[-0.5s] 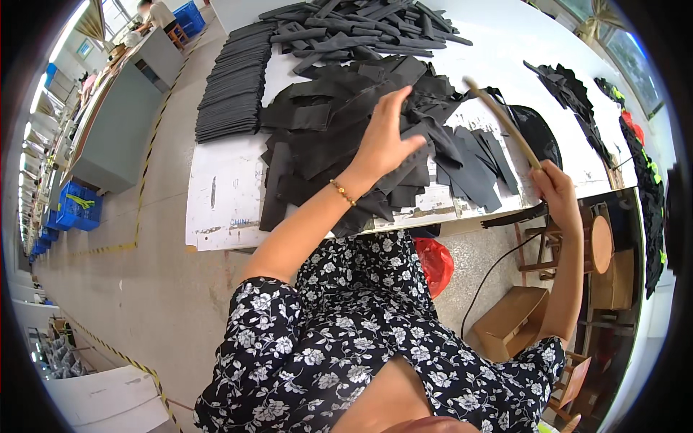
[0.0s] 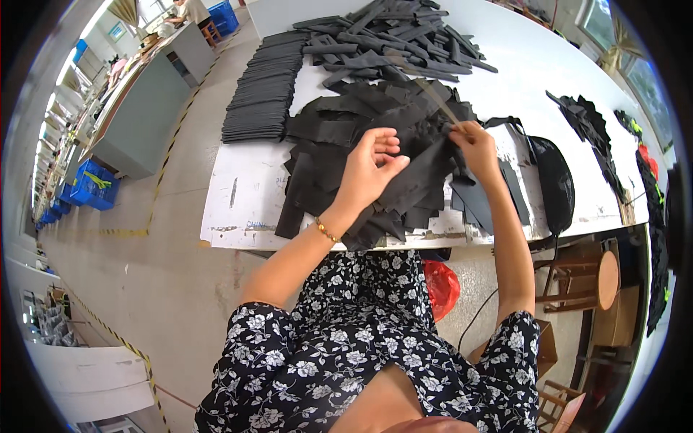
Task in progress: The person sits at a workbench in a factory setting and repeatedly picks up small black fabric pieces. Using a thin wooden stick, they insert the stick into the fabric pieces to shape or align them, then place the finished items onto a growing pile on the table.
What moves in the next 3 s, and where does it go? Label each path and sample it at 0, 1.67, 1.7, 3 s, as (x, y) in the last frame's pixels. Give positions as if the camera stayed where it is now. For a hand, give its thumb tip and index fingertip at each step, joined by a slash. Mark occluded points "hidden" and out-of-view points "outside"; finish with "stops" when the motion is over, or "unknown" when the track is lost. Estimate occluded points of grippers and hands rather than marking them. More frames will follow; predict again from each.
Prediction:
thin wooden stick: (433, 95) (563, 80) (563, 80) (458, 100)
black fabric strip: hidden (494, 122) (493, 124) (422, 132)
left hand: (405, 161)/(395, 134) (430, 133)/(429, 121) (434, 134)/(430, 119) (410, 141)/(409, 146)
right hand: (452, 135)/(454, 128) (533, 102)/(529, 110) (533, 103)/(529, 111) (428, 170)/(441, 148)

